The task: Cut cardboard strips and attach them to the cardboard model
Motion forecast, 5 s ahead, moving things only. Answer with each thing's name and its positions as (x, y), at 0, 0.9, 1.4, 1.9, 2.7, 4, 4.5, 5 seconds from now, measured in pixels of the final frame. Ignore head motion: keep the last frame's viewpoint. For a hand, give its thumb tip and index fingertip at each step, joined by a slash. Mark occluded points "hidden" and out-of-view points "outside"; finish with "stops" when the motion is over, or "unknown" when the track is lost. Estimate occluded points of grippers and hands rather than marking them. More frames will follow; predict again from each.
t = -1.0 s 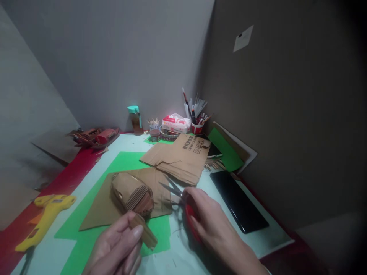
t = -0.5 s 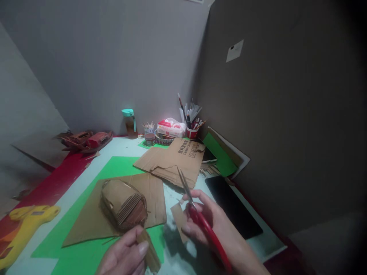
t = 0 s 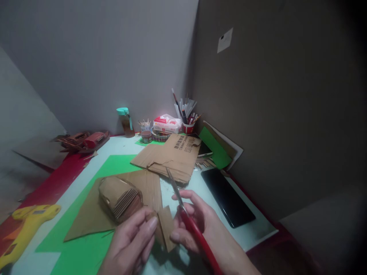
red-handled scissors: (185, 214) (204, 211) (210, 214) (191, 196) (194, 202) stops
bunch of cardboard strips: hidden (183, 217) (160, 222) (157, 224) (129, 254) (146, 248) (149, 245) (146, 246)
small cardboard strip: (167, 228) (186, 206) (178, 216) stops
right hand: (163, 235)/(174, 199) (185, 215)/(189, 192) (194, 213)/(197, 210) (194, 211)/(189, 201) (137, 261)/(128, 274) unknown

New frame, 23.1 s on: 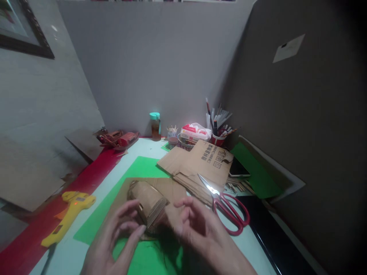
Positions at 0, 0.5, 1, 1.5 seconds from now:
small cardboard strip: (174, 218) (163, 203) (155, 212) (153, 214)
cardboard boat model: (148, 205) (141, 220) (140, 216) (141, 216)
left hand: (139, 217)/(135, 206) (131, 197)/(130, 185) (135, 201)/(134, 189) (135, 201)/(137, 189)
right hand: (171, 217)/(174, 210) (159, 194)/(162, 205) (153, 205)/(158, 210) (153, 210)/(157, 209)

